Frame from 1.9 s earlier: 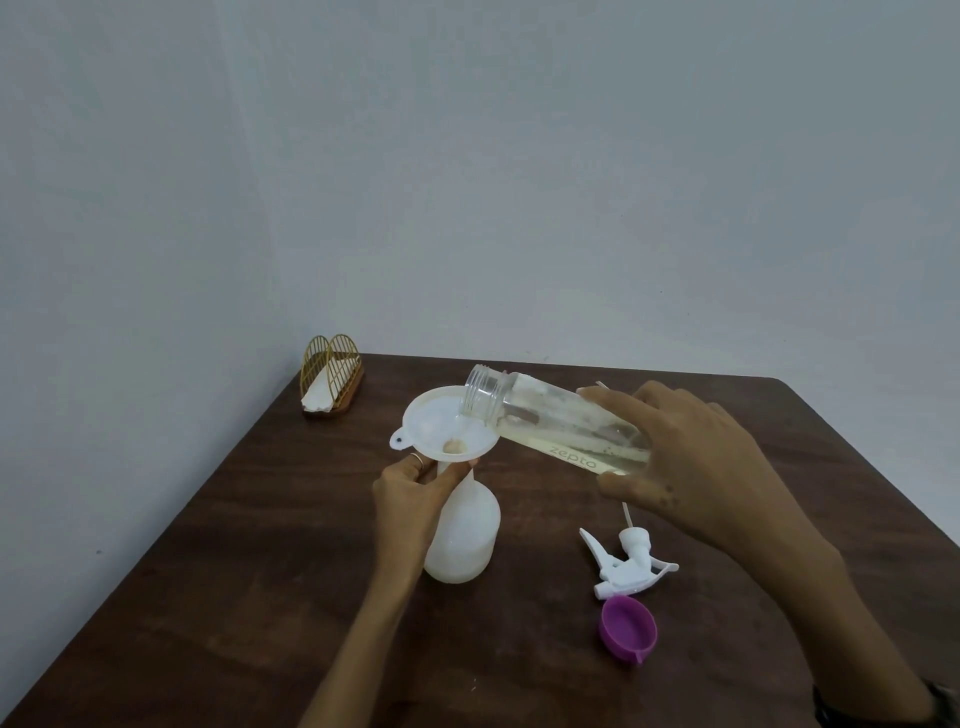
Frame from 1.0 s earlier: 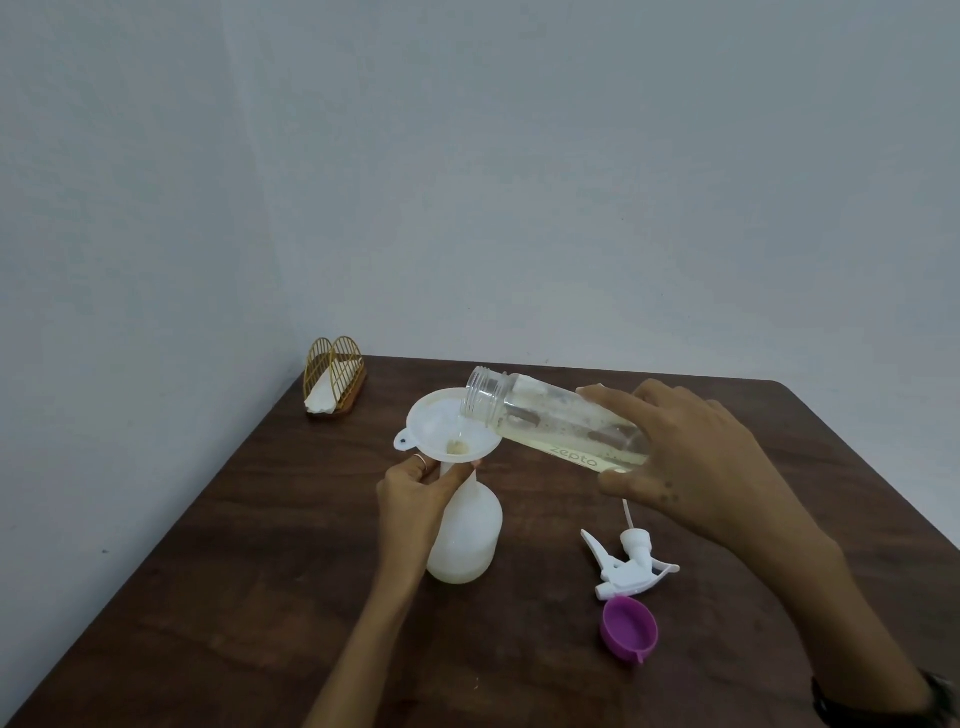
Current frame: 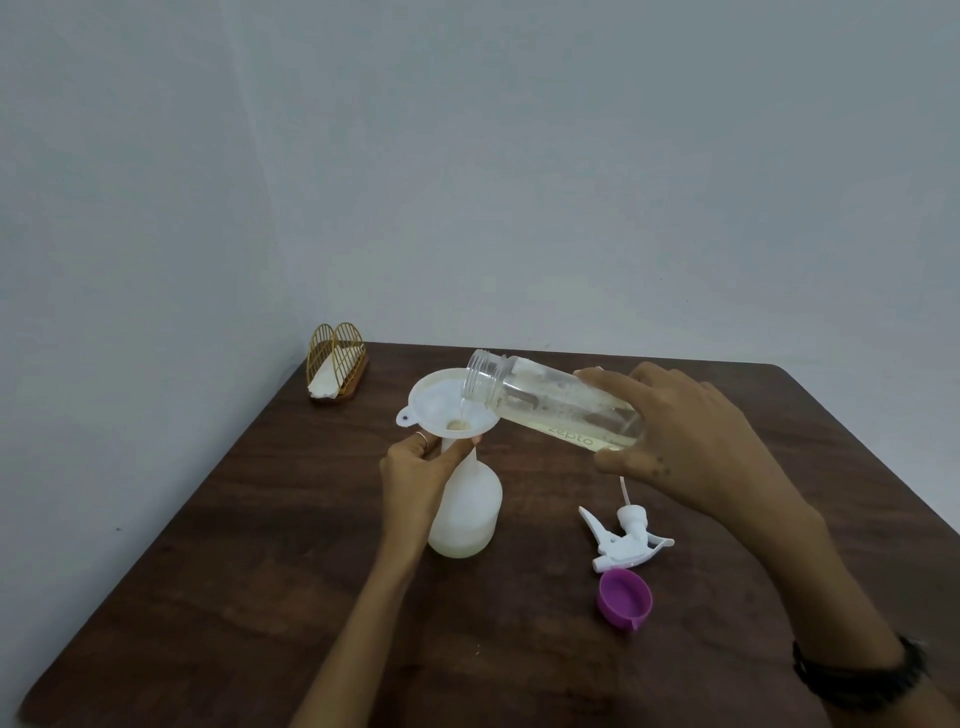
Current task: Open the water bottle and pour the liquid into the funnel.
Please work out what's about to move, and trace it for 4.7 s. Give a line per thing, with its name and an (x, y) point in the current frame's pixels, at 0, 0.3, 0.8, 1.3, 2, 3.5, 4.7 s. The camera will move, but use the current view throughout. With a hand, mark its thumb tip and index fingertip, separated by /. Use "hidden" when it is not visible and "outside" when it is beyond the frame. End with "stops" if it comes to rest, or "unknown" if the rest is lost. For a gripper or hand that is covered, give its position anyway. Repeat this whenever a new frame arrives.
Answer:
clear water bottle: (578, 408) (578, 408) (582, 399) (586, 396) (585, 397) (585, 398) (578, 428)
right hand: (580, 436)/(568, 346) (582, 435)/(568, 347) (594, 420)/(569, 340) (599, 418)/(574, 340) (597, 415)/(571, 342) (598, 414)/(574, 339) (571, 467)/(574, 398)

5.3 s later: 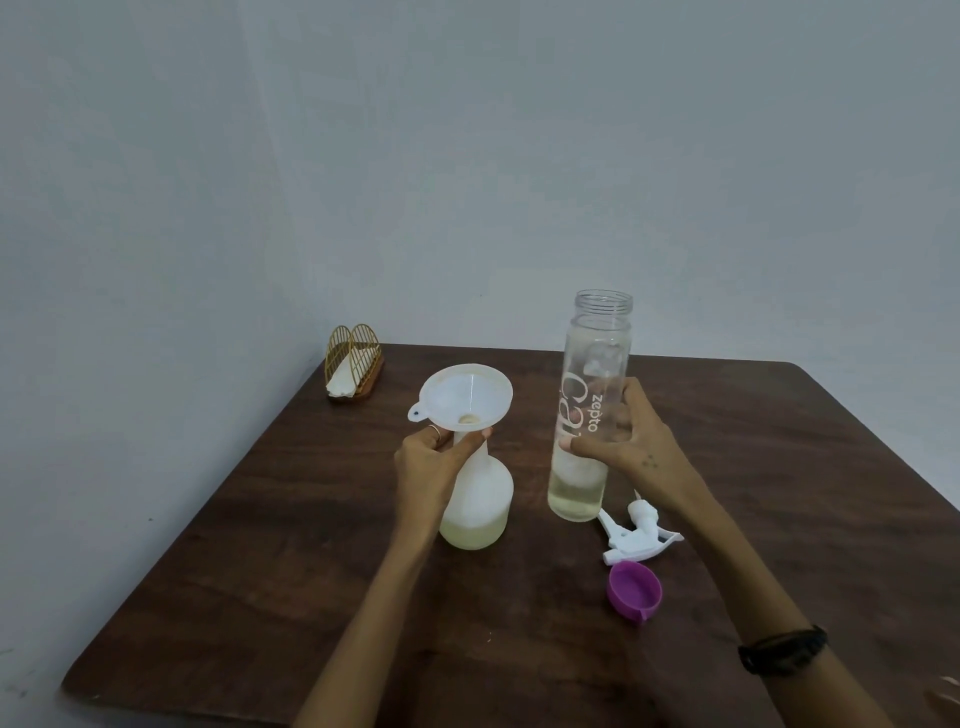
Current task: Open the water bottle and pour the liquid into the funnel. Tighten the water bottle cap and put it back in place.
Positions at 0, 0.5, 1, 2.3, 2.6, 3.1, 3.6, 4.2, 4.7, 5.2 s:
clear water bottle: (591, 408) (587, 400) (573, 439) (563, 482) stops
purple bottle cap: (634, 591) (634, 591) (634, 591) (633, 586) (632, 591) (638, 428) (593, 395) (579, 408) (583, 409) (589, 410)
left hand: (483, 426)/(473, 425) (484, 427)/(477, 427) (478, 454)/(453, 423) (589, 547)/(556, 506) (592, 549)/(557, 505) (591, 551)/(555, 504) (592, 551)/(553, 504) (587, 550)/(561, 512) stops
right hand: (562, 438)/(582, 391) (567, 440)/(588, 381) (540, 472)/(576, 423) (599, 563)/(607, 531) (600, 597)/(601, 542) (628, 440)/(658, 403) (567, 411)/(599, 385) (562, 426)/(584, 405) (561, 419)/(602, 376) (555, 428)/(603, 382)

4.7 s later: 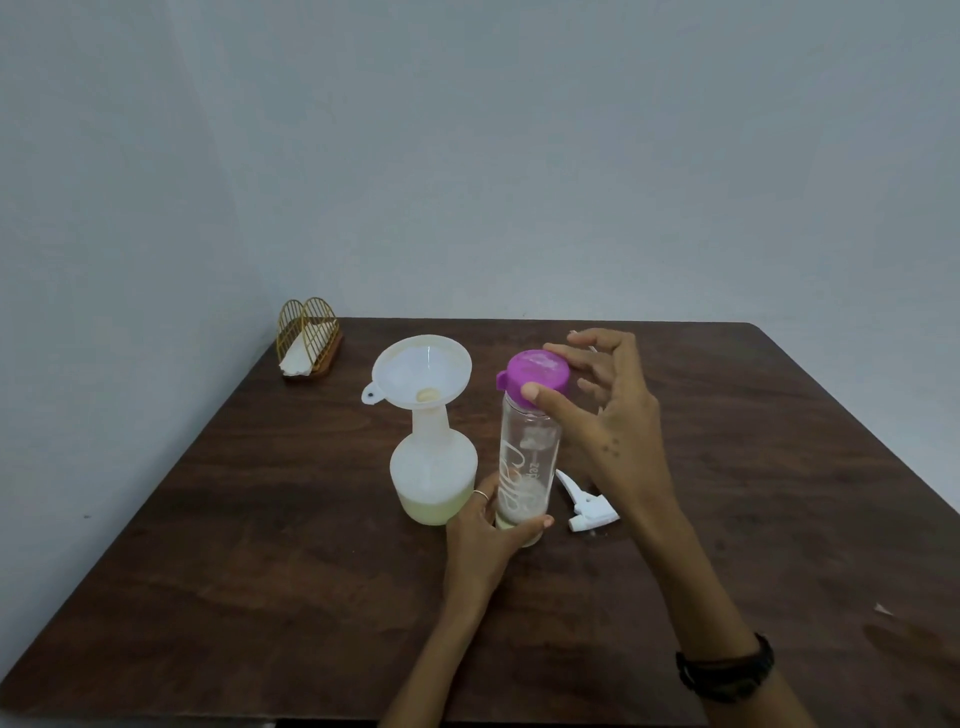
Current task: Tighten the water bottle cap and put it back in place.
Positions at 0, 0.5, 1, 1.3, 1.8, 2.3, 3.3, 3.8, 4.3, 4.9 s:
purple bottle cap: (535, 377) (542, 379) (532, 375) (536, 375) (535, 373) (539, 376) (552, 347) (537, 378) stops
right hand: (519, 389)/(561, 342) (513, 398)/(562, 348) (558, 385)/(579, 364) (556, 375)/(586, 357) (521, 382)/(568, 355) (521, 397)/(553, 337) (546, 375)/(563, 309) (517, 411)/(521, 351) (542, 375)/(570, 352) (592, 380)/(611, 368)

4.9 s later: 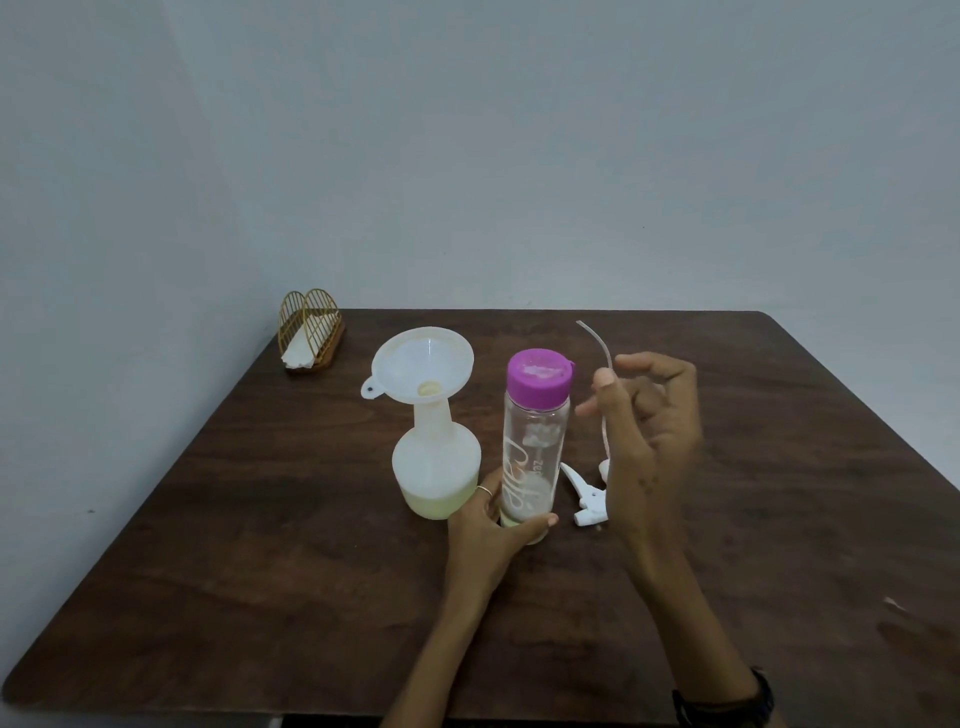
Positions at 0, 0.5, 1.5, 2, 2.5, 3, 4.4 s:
clear water bottle: (533, 452) (533, 453) (532, 451) (559, 248) (447, 87) (397, 219) (382, 285)
purple bottle cap: (538, 377) (542, 379) (537, 377) (576, 38) outside (388, 118) (373, 226)
left hand: (558, 522)/(523, 474) (559, 522)/(528, 473) (558, 511)/(536, 485) (571, 379)/(534, 313) (461, 182)/(422, 138) (407, 270)/(383, 244) (370, 321)/(374, 316)
right hand: (598, 374)/(617, 363) (524, 392)/(598, 359) (501, 484)/(535, 434) (519, 284)/(546, 221) (412, 92)/(445, 51) (377, 224)/(393, 194) (414, 289)/(411, 289)

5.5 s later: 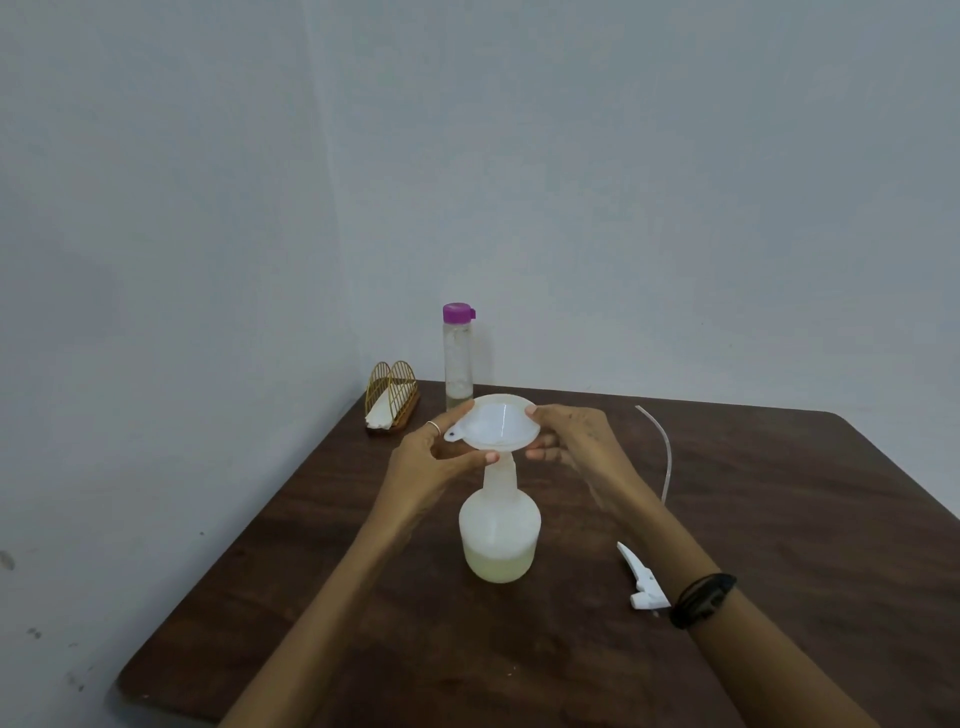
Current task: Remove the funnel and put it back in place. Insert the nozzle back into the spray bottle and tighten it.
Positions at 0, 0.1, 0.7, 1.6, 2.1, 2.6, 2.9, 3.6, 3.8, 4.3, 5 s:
white plastic funnel: (498, 423) (497, 422) (513, 411) (523, 381) (519, 401) stops
white spray nozzle with tube: (646, 588) (646, 588) (646, 588) (646, 588) (646, 588) (646, 588) (646, 588) (646, 588) (646, 588) (666, 576) (615, 426)
left hand: (493, 443)/(468, 397) (495, 445)/(469, 394) (483, 438)/(476, 390) (507, 410)/(503, 373) (509, 418)/(508, 386) (506, 426)/(499, 392) (486, 445)/(493, 422) (505, 524)/(457, 479) (585, 565)/(556, 510) (678, 607)/(655, 584) (617, 425)/(610, 443)
right hand: (529, 406)/(522, 412) (530, 406)/(524, 408) (547, 396)/(531, 388) (521, 404)/(537, 369) (517, 417)/(522, 386) (515, 422)/(524, 386) (523, 421)/(526, 398) (537, 505)/(534, 481) (614, 526)/(611, 505) (694, 579)/(686, 555) (629, 465)/(624, 403)

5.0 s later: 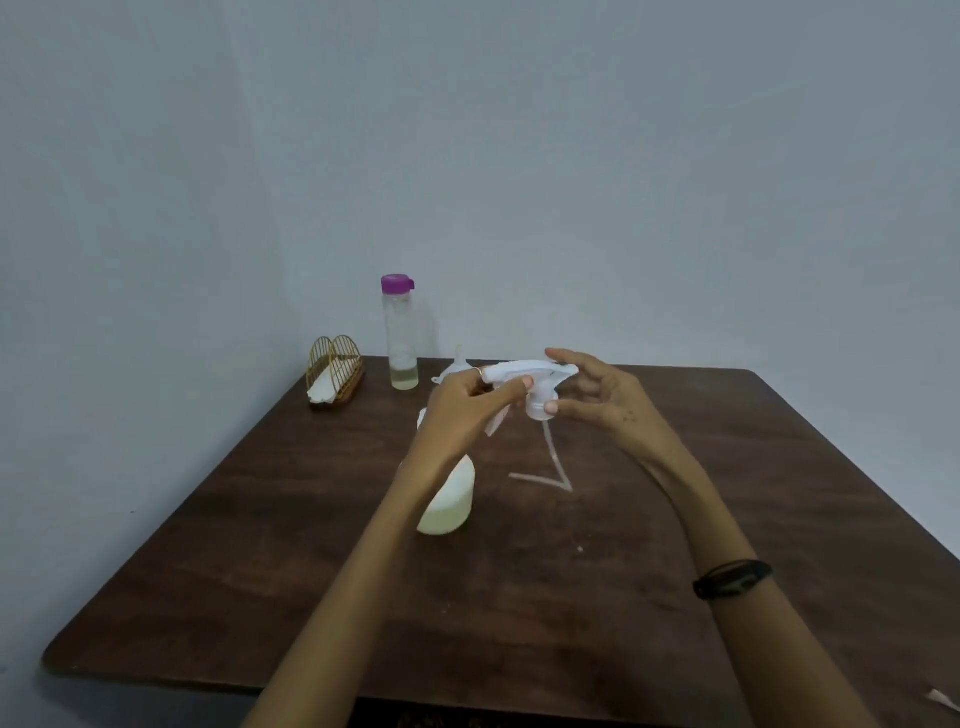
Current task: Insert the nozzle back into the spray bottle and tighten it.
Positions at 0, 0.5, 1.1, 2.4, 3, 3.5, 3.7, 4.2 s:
white spray nozzle with tube: (535, 380) (513, 303) (515, 209) (500, 197) (484, 199) (451, 204) (417, 210) (402, 257)
left hand: (531, 375)/(527, 394) (431, 405)/(425, 387) (454, 457)/(429, 435) stops
right hand: (545, 412)/(541, 356) (515, 342)/(522, 324) (501, 228)/(506, 230) (481, 214)/(499, 221) (459, 238)/(492, 217) (432, 252)/(457, 223) (407, 262)/(426, 230) (384, 308)/(409, 273)

